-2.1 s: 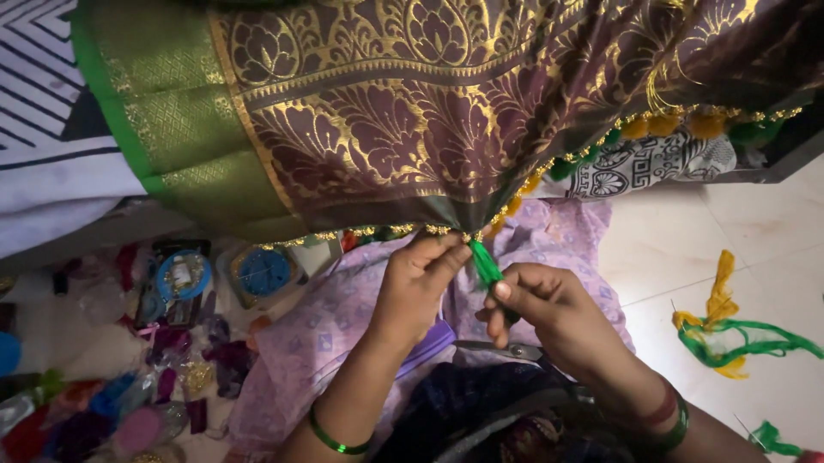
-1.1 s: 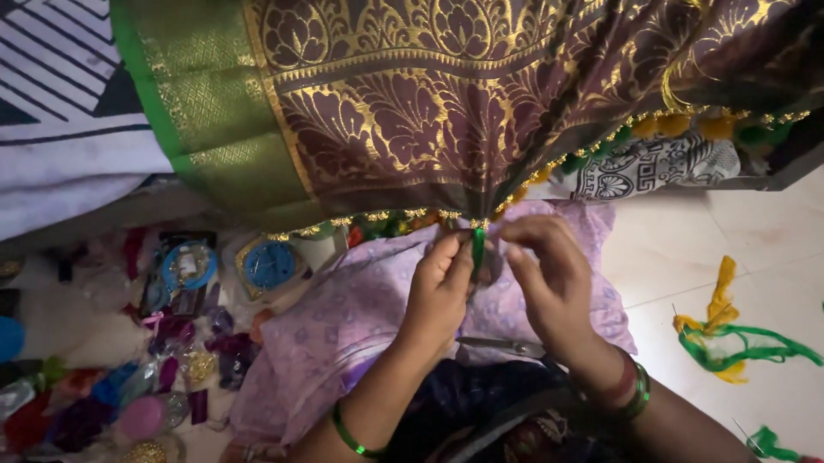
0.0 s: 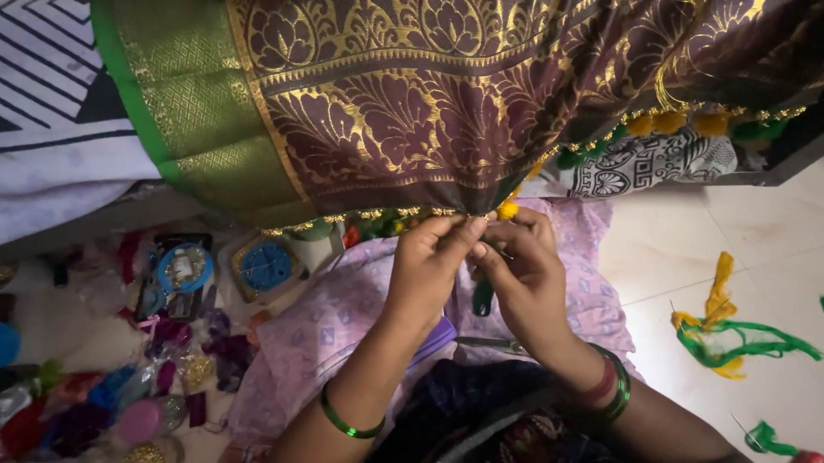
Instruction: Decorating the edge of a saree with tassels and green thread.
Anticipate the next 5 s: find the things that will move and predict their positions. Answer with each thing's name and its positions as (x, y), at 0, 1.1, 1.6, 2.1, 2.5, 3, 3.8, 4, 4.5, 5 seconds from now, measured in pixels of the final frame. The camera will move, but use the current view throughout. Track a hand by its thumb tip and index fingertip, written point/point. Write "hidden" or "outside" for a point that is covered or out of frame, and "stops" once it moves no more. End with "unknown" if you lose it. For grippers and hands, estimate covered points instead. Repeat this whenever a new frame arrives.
green thread bundle: (482, 286) (459, 280) (478, 262) (453, 246) (459, 256) (459, 249) (461, 247) (455, 254) (468, 272) (464, 256)
purple comb: (435, 338) (435, 338) (435, 338) (385, 365) (557, 236) (558, 253) (549, 251) (536, 326) (456, 328) (456, 328)
left hand: (477, 225)/(490, 224) (480, 231)/(487, 228) (475, 225)/(486, 223) (466, 214)/(478, 215) (466, 217)/(484, 224) (465, 215)/(479, 222) (461, 213)/(476, 219) (467, 226)/(480, 231) (468, 266)/(481, 267) (477, 242)/(483, 237)
right hand: (482, 251)/(485, 232) (484, 243)/(467, 255) (487, 256)/(484, 251) (421, 370)/(390, 352) (546, 258)/(529, 248) (549, 240)/(522, 234) (539, 259)/(515, 261) (521, 343)/(516, 352) (479, 234)/(464, 241) (475, 256)/(485, 227)

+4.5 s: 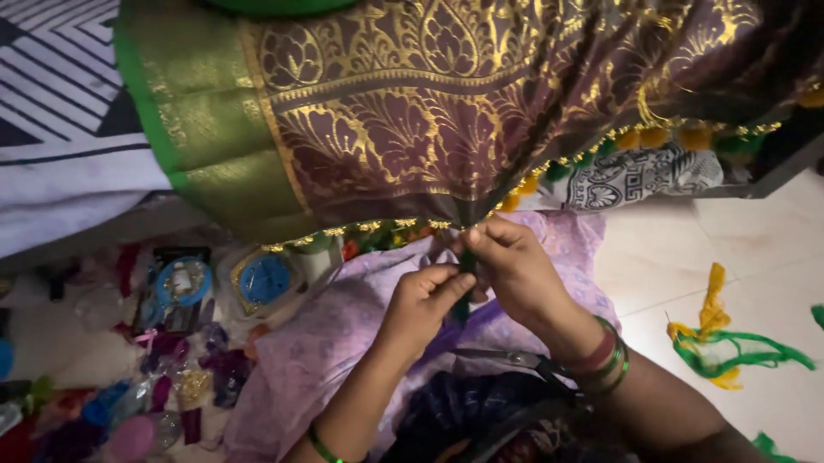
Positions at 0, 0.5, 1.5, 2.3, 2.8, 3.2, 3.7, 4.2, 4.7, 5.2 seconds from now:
green thread bundle: (465, 277) (461, 261) (462, 259) (478, 264) (473, 258) (461, 290) (477, 248) (449, 285) (433, 252) (455, 253)
left hand: (465, 270)/(477, 271) (473, 246)/(479, 242) (468, 230)/(478, 231) (483, 234)/(494, 238) (463, 226)/(478, 228) (472, 237)/(484, 233) (471, 221)/(487, 228) (483, 252)/(489, 251) (444, 234)/(441, 217) (460, 242)/(463, 233)
right hand: (475, 239)/(461, 246) (472, 260)/(481, 232) (645, 165)/(652, 151) (506, 288)/(499, 281) (731, 245)/(717, 240) (481, 306)/(455, 260) (478, 289)/(480, 251) (491, 213)/(481, 206) (445, 205)/(437, 198) (477, 242)/(473, 225)

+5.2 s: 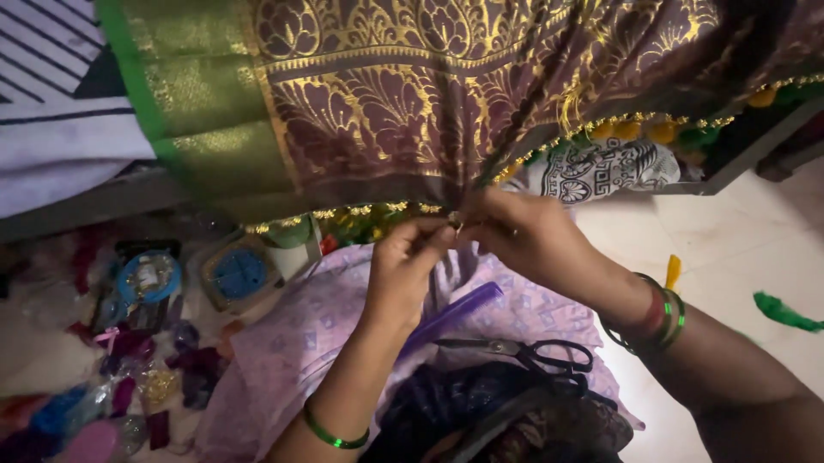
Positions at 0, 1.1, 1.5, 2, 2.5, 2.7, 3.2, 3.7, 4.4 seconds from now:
left hand: (451, 233)/(453, 225) (450, 236)/(447, 225) (453, 237)/(449, 227) (438, 230)/(437, 212) (461, 234)/(457, 225) (462, 235)/(452, 227) (434, 216)/(441, 228) (446, 225)/(438, 232) (448, 225)/(450, 221)
right hand: (470, 232)/(465, 215) (466, 229)/(464, 214) (506, 244)/(484, 232) (449, 206)/(437, 195) (479, 221)/(483, 218) (476, 221)/(473, 223) (477, 222)/(465, 222) (470, 223)/(464, 226) (469, 227)/(465, 224)

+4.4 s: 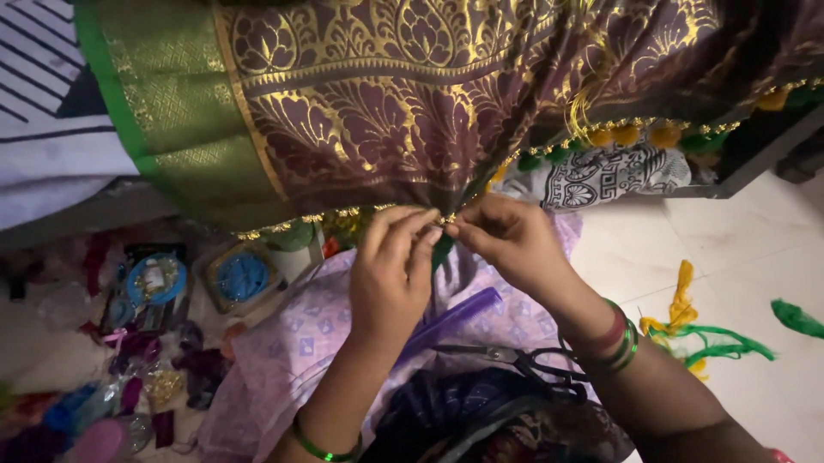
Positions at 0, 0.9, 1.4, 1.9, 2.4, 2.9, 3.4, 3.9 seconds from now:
green thread bundle: (442, 250) (435, 258) (423, 261) (426, 260) (446, 257) (446, 243) (438, 263) (441, 244)
left hand: (433, 232)/(435, 227) (458, 251)/(454, 240) (446, 253)/(440, 243) (439, 247)/(435, 240) (441, 267)/(442, 256) (452, 259)/(445, 243) (425, 245)/(426, 235) (423, 235)/(413, 238)
right hand: (458, 232)/(455, 229) (474, 249)/(471, 237) (475, 252)/(450, 228) (467, 248)/(453, 229) (465, 232)/(462, 225) (465, 250)/(463, 247) (467, 250)/(459, 238) (487, 234)/(464, 224)

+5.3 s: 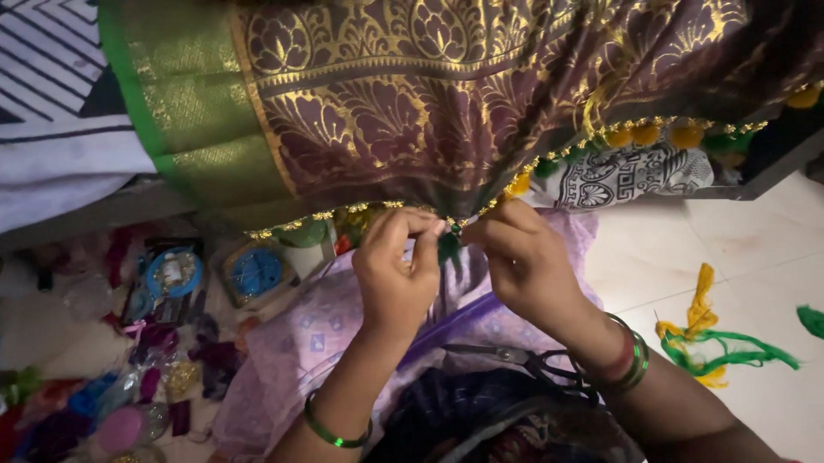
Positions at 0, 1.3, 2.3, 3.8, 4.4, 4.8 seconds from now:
green thread bundle: (448, 247) (445, 279) (451, 259) (452, 244) (458, 268) (439, 261)
black-handled scissors: (520, 358) (520, 358) (520, 358) (528, 375) (580, 317) (544, 312)
left hand: (439, 228)/(433, 231) (441, 252)/(438, 248) (461, 256)/(455, 252) (455, 225)/(452, 226) (452, 224)/(447, 226) (427, 229)/(423, 231)
right hand: (493, 246)/(470, 236) (458, 259)/(445, 237) (480, 254)/(482, 237) (569, 422)/(555, 379) (609, 380)/(613, 369) (594, 355)/(590, 343)

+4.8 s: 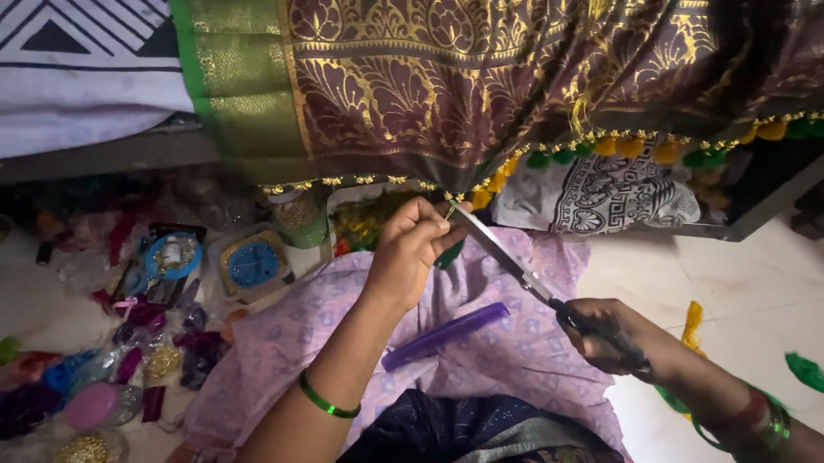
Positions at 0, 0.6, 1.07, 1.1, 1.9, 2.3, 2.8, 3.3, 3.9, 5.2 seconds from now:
green thread bundle: (449, 251) (445, 223) (444, 246) (444, 246) (415, 263) (475, 297) (467, 287) (480, 273) (524, 256) (550, 308)
black-handled scissors: (543, 293) (587, 255) (542, 236) (542, 235) (569, 317) (546, 352) (546, 352) (546, 352) (546, 352) hidden
left hand: (441, 221)/(438, 222) (458, 194)/(460, 198) (451, 217)/(455, 213) (451, 218)/(456, 214) (420, 253)/(429, 257) (476, 287)/(488, 295) (469, 261)/(484, 270) (450, 261)/(459, 264) (452, 179)/(481, 183) (501, 215)/(506, 203)
right hand: (587, 351)/(584, 346) (604, 321)/(623, 300) (574, 300)/(600, 265) (572, 298)/(596, 263) (592, 355)/(582, 327) (514, 367)/(488, 337) (486, 306)/(477, 290) (513, 252)/(493, 252) (554, 253)/(556, 233) (536, 383)/(527, 351)

